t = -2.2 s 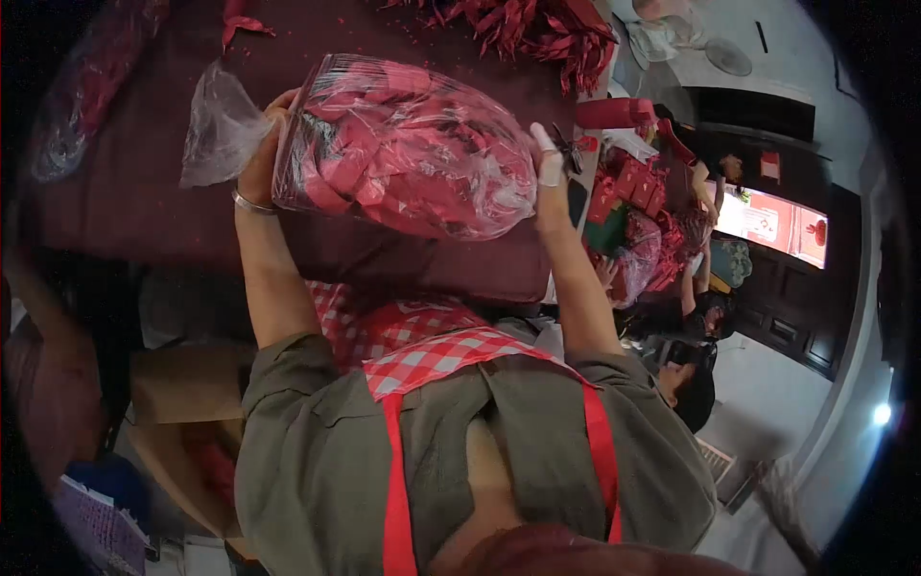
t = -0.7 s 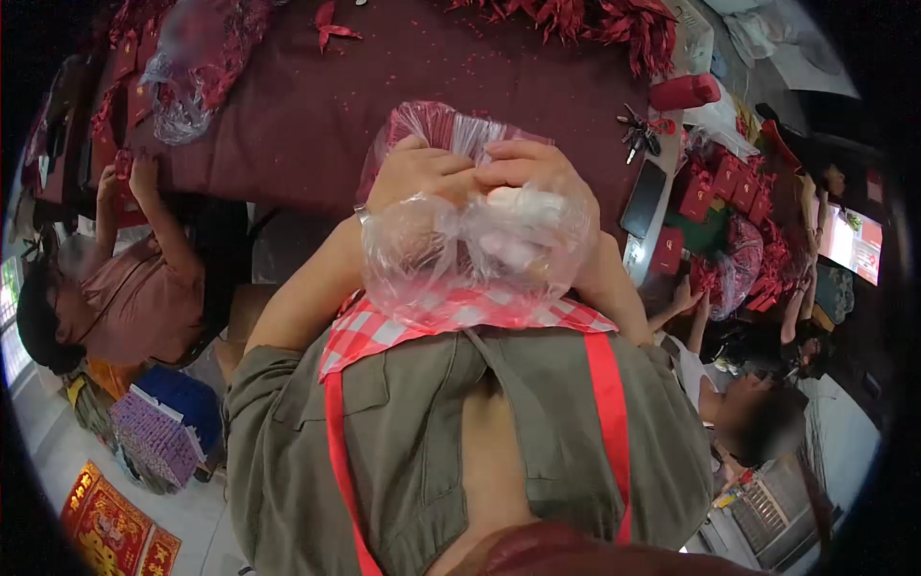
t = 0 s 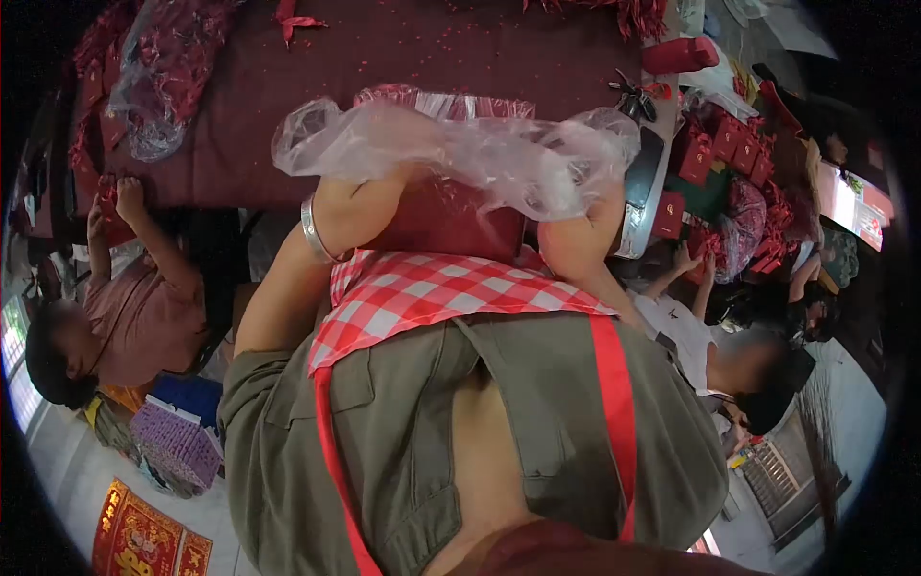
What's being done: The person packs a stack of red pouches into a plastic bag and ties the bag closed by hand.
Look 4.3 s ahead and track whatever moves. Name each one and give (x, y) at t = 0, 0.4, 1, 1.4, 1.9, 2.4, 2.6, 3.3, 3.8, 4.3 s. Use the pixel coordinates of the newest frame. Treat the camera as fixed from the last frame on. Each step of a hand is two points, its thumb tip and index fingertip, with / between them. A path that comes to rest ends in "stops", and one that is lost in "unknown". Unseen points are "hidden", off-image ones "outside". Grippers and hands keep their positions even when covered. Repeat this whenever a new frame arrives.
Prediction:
left hand: (407, 162)/(430, 147) (465, 193)/(469, 155) (462, 168)/(471, 158) (460, 170)/(478, 141) (434, 164)/(440, 149) (409, 155)/(403, 134) (413, 143)/(412, 126) (401, 185)/(411, 172) (395, 133)/(396, 104) (387, 153)/(421, 121)
right hand: (541, 168)/(567, 126) (497, 177)/(527, 107) (535, 199)/(496, 183) (503, 173)/(471, 107) (513, 191)/(528, 183) (496, 192)/(500, 180) (490, 187)/(495, 175) (482, 182)/(490, 169) (485, 182)/(492, 174) (489, 178)/(491, 164)

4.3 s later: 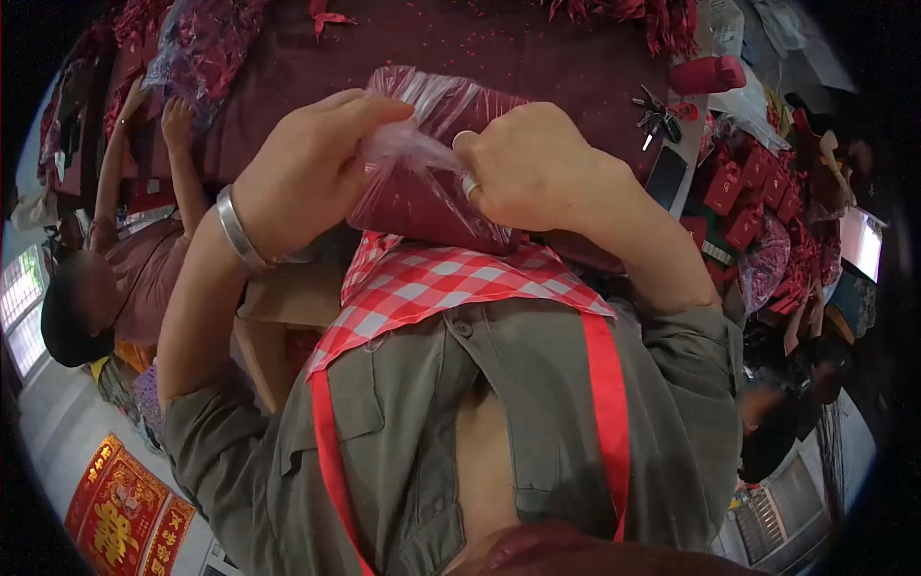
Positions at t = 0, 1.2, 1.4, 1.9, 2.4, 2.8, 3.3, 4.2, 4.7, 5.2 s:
clear plastic bag of red pouches: (439, 158) (438, 148) (435, 147) (436, 139) (432, 135) (415, 144) (418, 138) stops
left hand: (377, 147)/(412, 117) (389, 155)/(408, 129) (384, 139)/(396, 118) (454, 234)/(454, 110) (445, 168)/(466, 106) (441, 166)/(463, 135) (457, 162)/(454, 142) (466, 153)/(462, 136) (470, 146)/(461, 142) (476, 157)/(467, 148)
right hand: (485, 180)/(490, 167) (484, 173)/(489, 157) (491, 176)/(495, 162) (502, 206)/(504, 188) (377, 223)/(377, 206) (439, 159)/(423, 120) (505, 166)/(499, 143) (491, 170)/(517, 126) (480, 237)/(450, 226) (492, 183)/(514, 177)

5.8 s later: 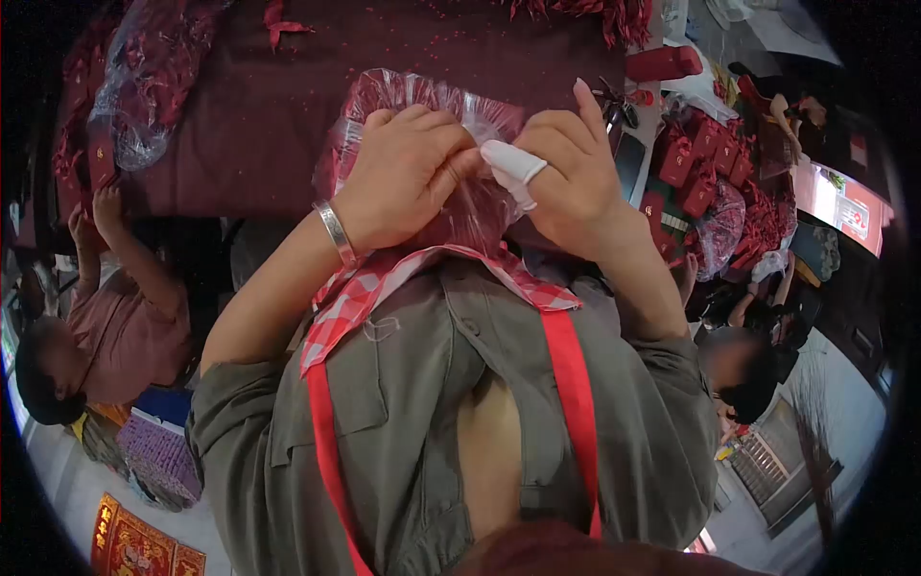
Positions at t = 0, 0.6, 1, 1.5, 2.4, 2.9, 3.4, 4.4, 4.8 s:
clear plastic bag of red pouches: (427, 154) (430, 155) (432, 157) (454, 169) (460, 153) (444, 153) (384, 139) (387, 135) (380, 146)
left hand: (476, 160)/(465, 156) (479, 177)/(471, 159) (471, 170)/(473, 154) (431, 160)/(451, 139) (431, 108)/(416, 176) (444, 124)/(425, 183) (344, 128)/(361, 158) (378, 143)/(381, 148) (376, 138)/(351, 142)
right hand: (510, 173)/(498, 149) (507, 171)/(515, 147) (524, 183)/(498, 157) (506, 199)/(517, 185) (456, 216)/(478, 206) (413, 243)/(443, 235) (375, 214)/(390, 204) (398, 174)/(396, 172) (375, 199)/(375, 189)

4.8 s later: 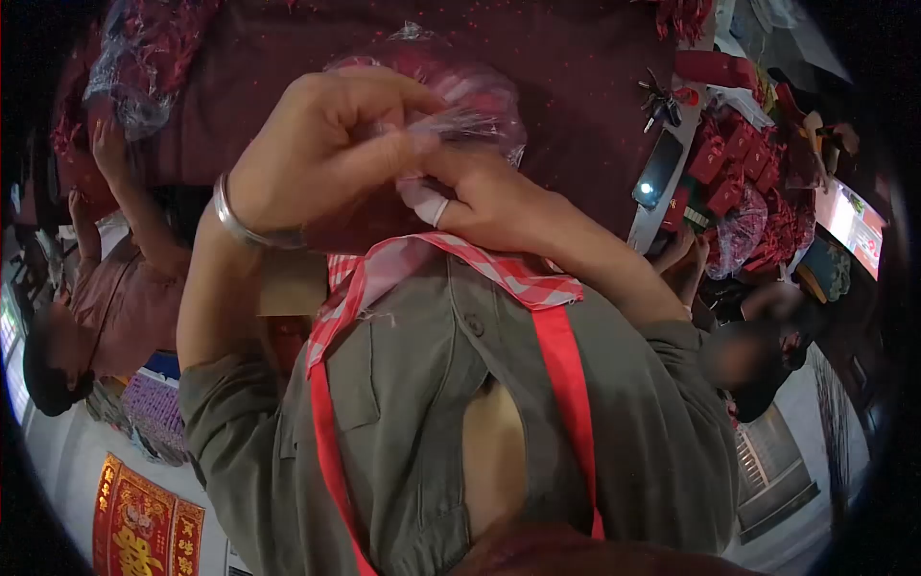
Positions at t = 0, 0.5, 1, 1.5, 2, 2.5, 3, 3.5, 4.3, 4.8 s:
clear plastic bag of red pouches: (420, 137) (411, 141) (422, 150) (426, 141) (400, 140) (414, 153) (436, 160) (436, 161) (466, 152) (463, 148)
left hand: (421, 134)/(388, 135) (383, 164)/(436, 122) (425, 137)/(425, 118) (422, 127)/(426, 118) (399, 92)/(403, 74) (386, 66)/(399, 75) (349, 74)/(365, 82) (341, 111)/(364, 76) (426, 147)/(483, 111) (415, 128)/(465, 98)
right hand: (409, 194)/(408, 178) (421, 200)/(412, 181) (423, 199)/(414, 174) (421, 199)/(421, 178) (407, 189)/(407, 173) (429, 192)/(433, 180) (488, 156)/(498, 137) (494, 126)/(477, 112) (487, 109)/(467, 107) (491, 112)/(466, 106)

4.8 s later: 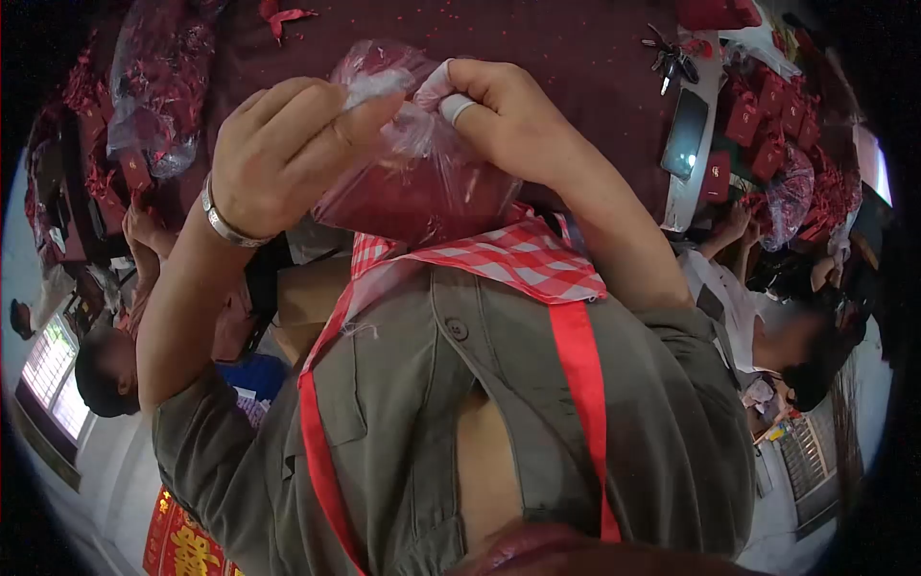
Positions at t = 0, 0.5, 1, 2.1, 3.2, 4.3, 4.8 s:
clear plastic bag of red pouches: (414, 151) (409, 157) (383, 160) (332, 166) (345, 166) (334, 170) (342, 165)
left hand: (356, 146)/(378, 110) (306, 161)/(285, 171) (274, 171)/(303, 215) (289, 138)/(337, 135) (311, 129)/(348, 135) (314, 134)/(353, 125) (319, 124)/(369, 129)
right hand: (446, 107)/(422, 106) (414, 124)/(394, 110) (396, 146)/(378, 137) (386, 166)/(355, 150) (412, 130)/(363, 117) (390, 181)/(368, 210) (448, 164)/(402, 161)

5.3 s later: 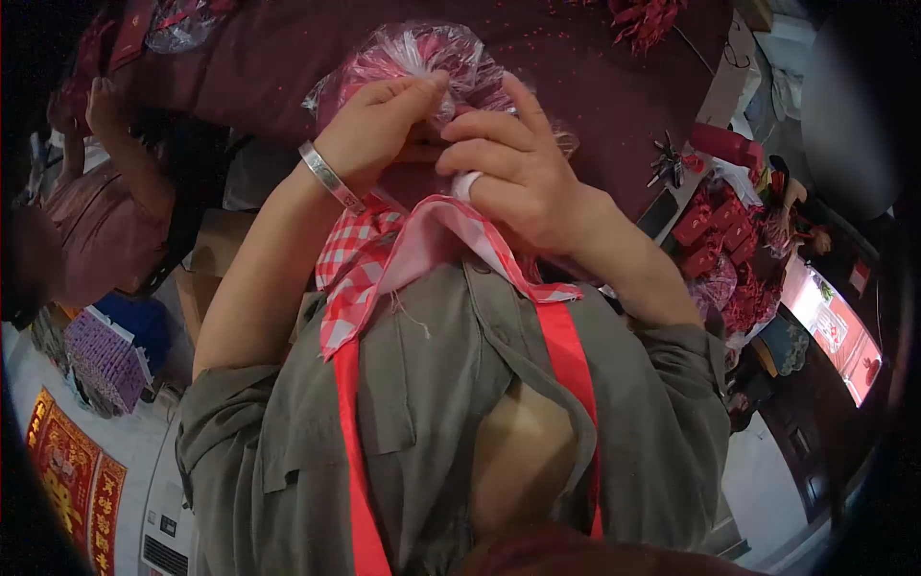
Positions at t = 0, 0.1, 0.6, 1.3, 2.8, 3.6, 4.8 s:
clear plastic bag of red pouches: (427, 122) (426, 121) (436, 124) (451, 126) (505, 109) (477, 117) (520, 121)
left hand: (434, 75)/(450, 104) (435, 77)/(449, 103) (436, 87)/(460, 105) (490, 152)/(461, 145) (517, 27)/(524, 28) (608, 138)/(599, 113) (536, 119)/(531, 97)
right hand: (470, 207)/(474, 187) (466, 195)/(458, 169) (476, 140)/(482, 110) (524, 159)/(508, 136) (616, 66)/(620, 51) (612, 89)/(636, 45) (567, 119)/(576, 111)

